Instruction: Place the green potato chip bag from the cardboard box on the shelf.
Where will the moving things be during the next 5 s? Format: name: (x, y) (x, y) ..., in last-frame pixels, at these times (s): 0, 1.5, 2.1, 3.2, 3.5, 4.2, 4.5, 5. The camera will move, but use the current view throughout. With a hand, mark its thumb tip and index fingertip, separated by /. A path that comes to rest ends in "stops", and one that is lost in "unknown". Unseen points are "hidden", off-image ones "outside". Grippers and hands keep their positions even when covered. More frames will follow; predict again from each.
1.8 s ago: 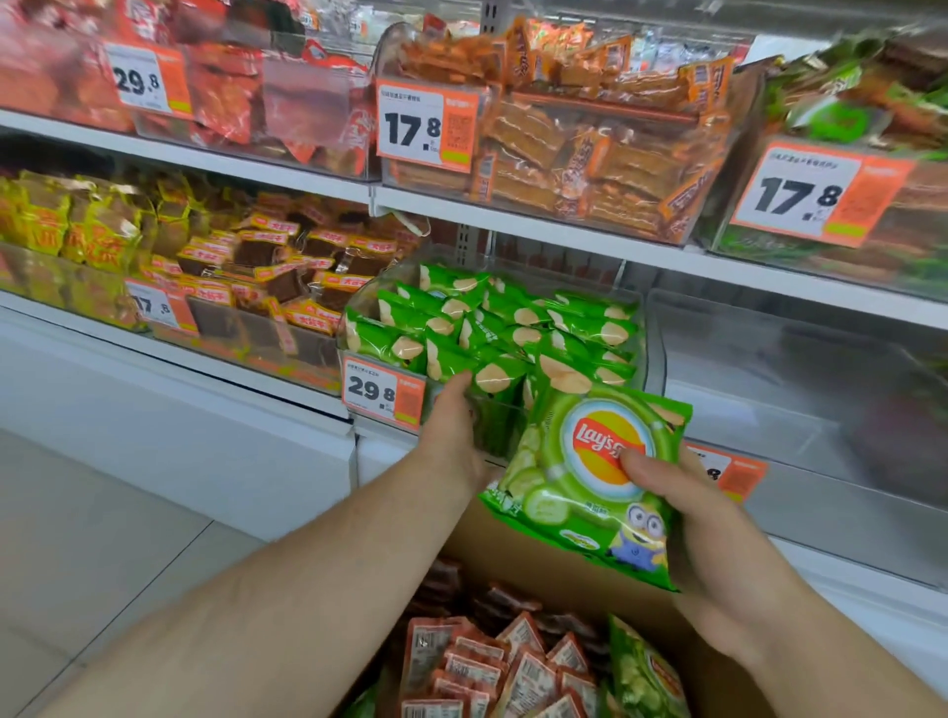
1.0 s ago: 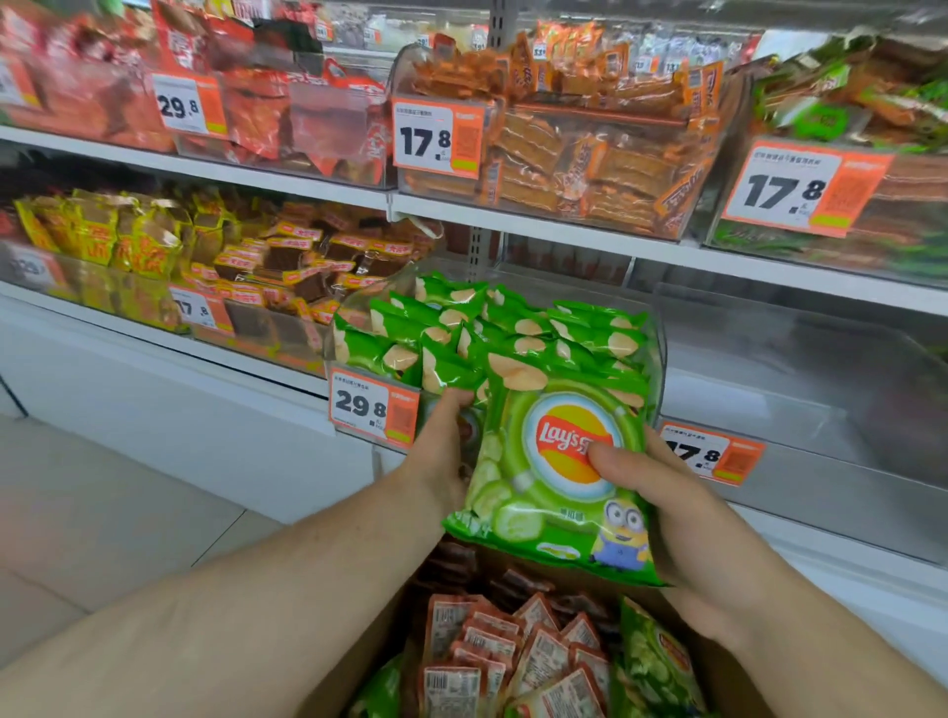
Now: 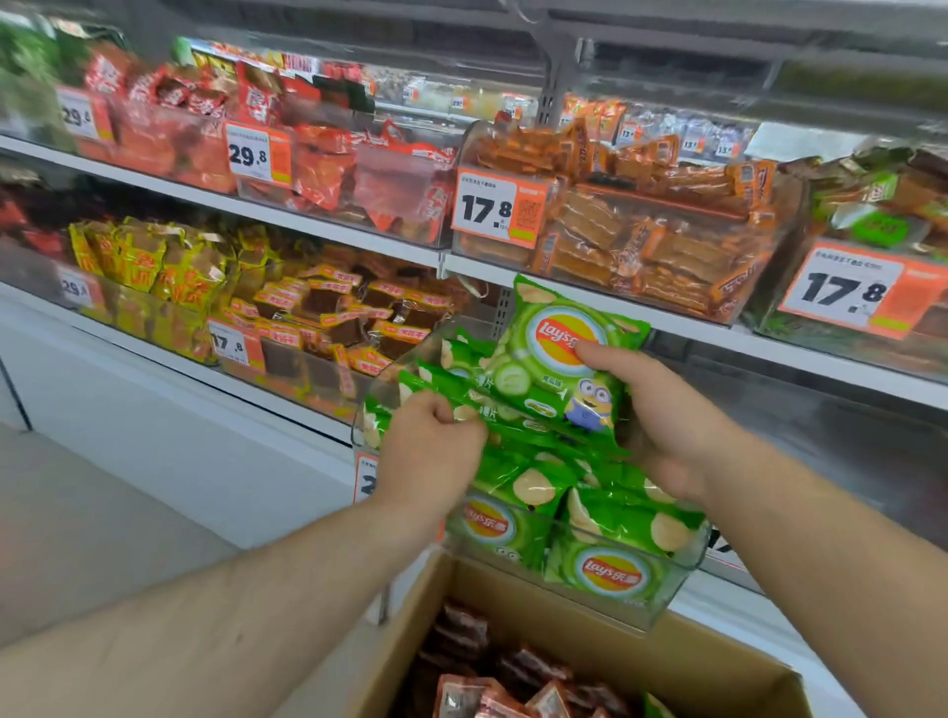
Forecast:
green Lay's chip bags: (560, 360) (485, 325) (486, 323) (477, 324) stops
left hand: (475, 430)/(451, 428) (395, 378)/(402, 352) (395, 370)/(401, 349) (418, 354)/(409, 324) (535, 513)/(541, 498) outside outside/(565, 712) outside/(498, 717)
right hand: (567, 345)/(560, 349) (483, 319)/(500, 309) (485, 319)/(522, 310) (473, 331)/(533, 330) (537, 427)/(557, 410) outside outside outside

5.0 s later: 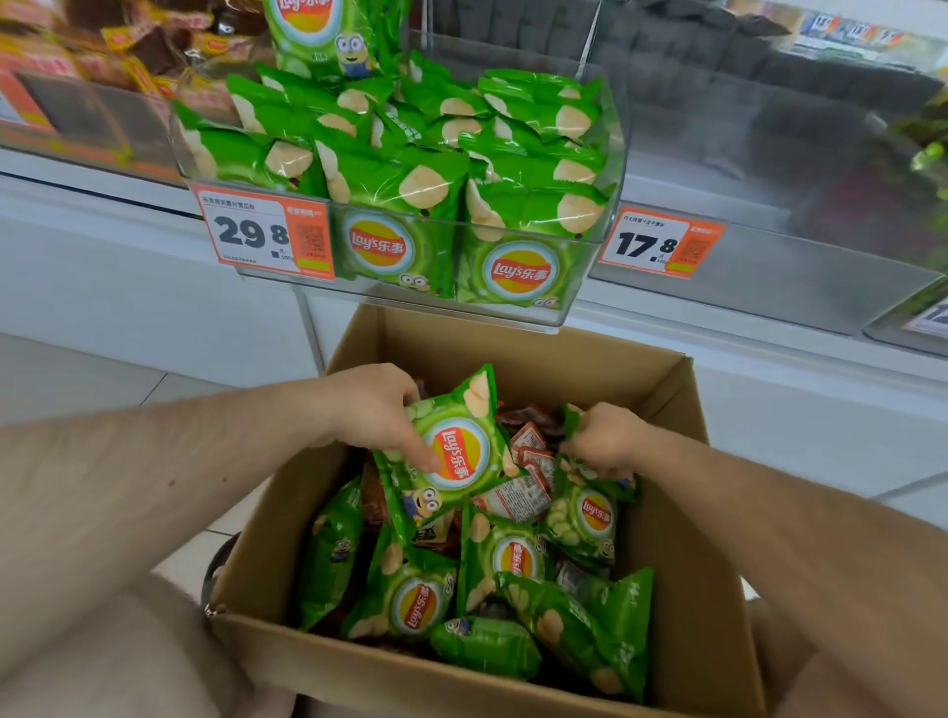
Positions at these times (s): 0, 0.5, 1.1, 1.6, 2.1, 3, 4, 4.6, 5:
green Lay's chip bag: (449, 452) (444, 433) (429, 395) (431, 249) (521, 168) outside outside outside outside
green Lay's chip bag: (600, 469) (578, 453) (549, 422) (570, 287) (548, 299) (477, 95) (459, 96) (471, 95) (447, 78)
left hand: (444, 471)/(422, 429) (432, 466)/(435, 417) (412, 449)/(450, 410) (415, 343)/(479, 285) (514, 228)/(467, 165) (378, 28)/(397, 50) (356, 205)/(365, 178) (363, 209)/(358, 192) (355, 226)/(357, 211)
right hand: (564, 438)/(587, 457) (550, 472)/(620, 453) (516, 490)/(571, 394) (578, 390)/(536, 247) (511, 207)/(531, 159) outside/(454, 49) outside/(446, 2) outside/(465, 45) outside

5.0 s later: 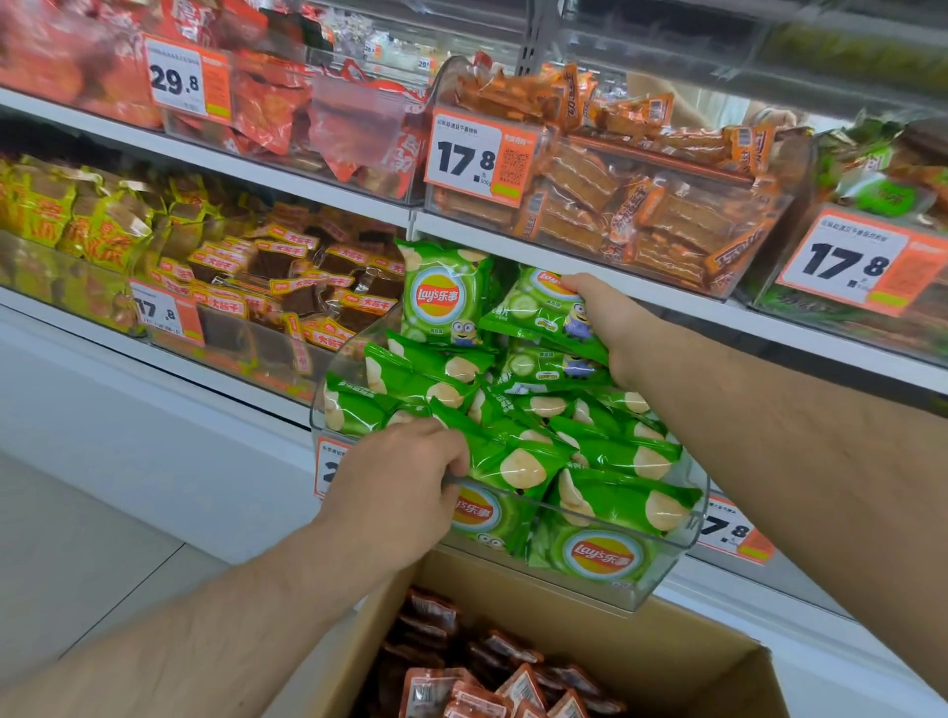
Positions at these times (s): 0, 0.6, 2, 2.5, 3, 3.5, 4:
left hand: (451, 489)/(459, 481) (457, 483)/(462, 477) (443, 491)/(455, 478) (548, 587)/(558, 587) outside outside (543, 702)/(472, 629)
right hand: (550, 266)/(550, 304) (533, 302)/(557, 317) (530, 328)/(578, 314) (589, 487)/(598, 491) outside outside outside

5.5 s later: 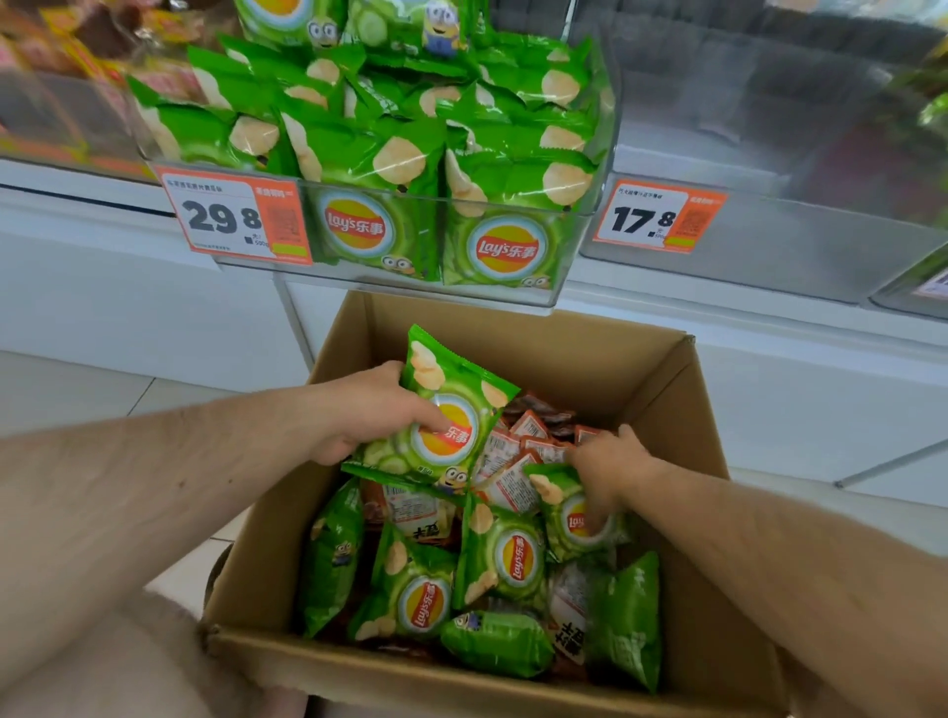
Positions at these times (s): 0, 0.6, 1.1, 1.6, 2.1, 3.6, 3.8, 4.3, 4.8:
green Lay's chip bag: (437, 419) (424, 411) (410, 415) (495, 387) (596, 84) (532, 89) (528, 86) (523, 80) hidden
green Lay's chip bag: (578, 514) (513, 415) (514, 347) (570, 250) outside outside outside outside outside
left hand: (461, 433)/(445, 401) (453, 376)/(495, 380) (501, 380)/(489, 267) (537, 283)/(541, 221) (453, 170)/(441, 175) (443, 207)/(448, 228) (444, 216)/(446, 227) (442, 212)/(447, 230) (437, 212)/(445, 228)
right hand: (586, 532)/(574, 466) (522, 445)/(517, 375) (528, 372)/(533, 233) (596, 285)/(517, 233) outside outside/(529, 11) outside/(530, 8) outside/(562, 7) (513, 32)/(561, 21)

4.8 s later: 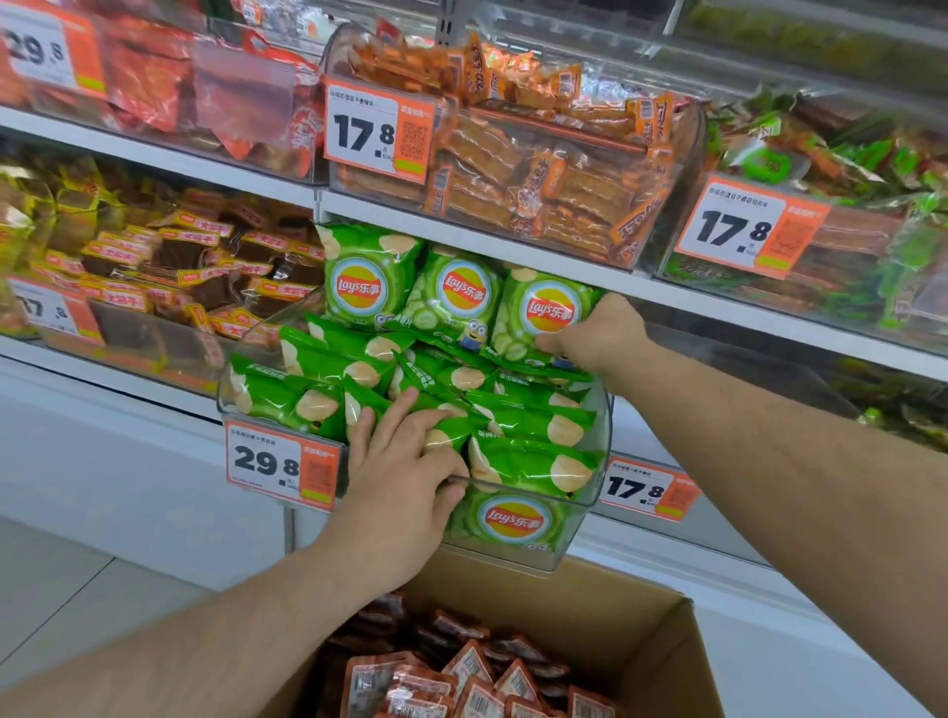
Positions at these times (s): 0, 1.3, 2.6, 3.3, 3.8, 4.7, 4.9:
green Lay's chip bag: outside outside outside (406, 704) outside outside outside
green Lay's chip bag: hidden outside outside outside (540, 686) outside outside
left hand: (458, 482)/(461, 490) outside/(504, 696) outside/(381, 687) (407, 648)/(417, 624) (442, 670)/(475, 609) (362, 658)/(443, 543) (414, 680)/(499, 590)
right hand: (531, 339)/(567, 333) (521, 639)/(531, 639) outside outside (575, 712)/(506, 636) outside/(524, 677) outside

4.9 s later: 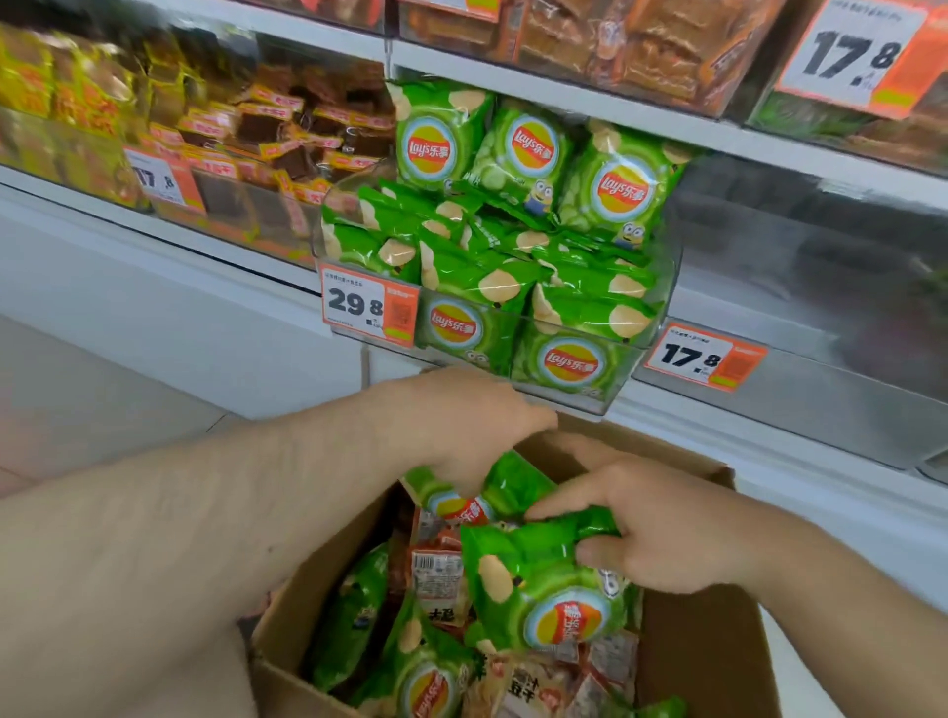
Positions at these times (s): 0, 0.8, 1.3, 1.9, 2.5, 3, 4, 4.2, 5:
green Lay's chip bag: (477, 491) (543, 378) (496, 347) (482, 388) (368, 296) (424, 28) (405, 69) (395, 62) hidden
green Lay's chip bag: (548, 588) (596, 515) (610, 428) (561, 363) (475, 247) (415, 121) (394, 156) (391, 159) (384, 210)
left hand: (478, 472)/(552, 418) (493, 301)/(474, 294) (506, 341)/(498, 325) (581, 388)/(511, 295) (466, 248)/(471, 218) (354, 169)/(339, 105) (385, 199)/(365, 142) (385, 209)/(377, 151) (443, 499)/(457, 469)
right hand: (556, 547)/(504, 510) (666, 507)/(597, 459) (670, 442)/(601, 408) (591, 392)/(578, 382) (463, 244)/(476, 202) (383, 94)/(493, 63) (386, 151)/(449, 170) (379, 147)/(443, 173) (360, 631)/(383, 600)

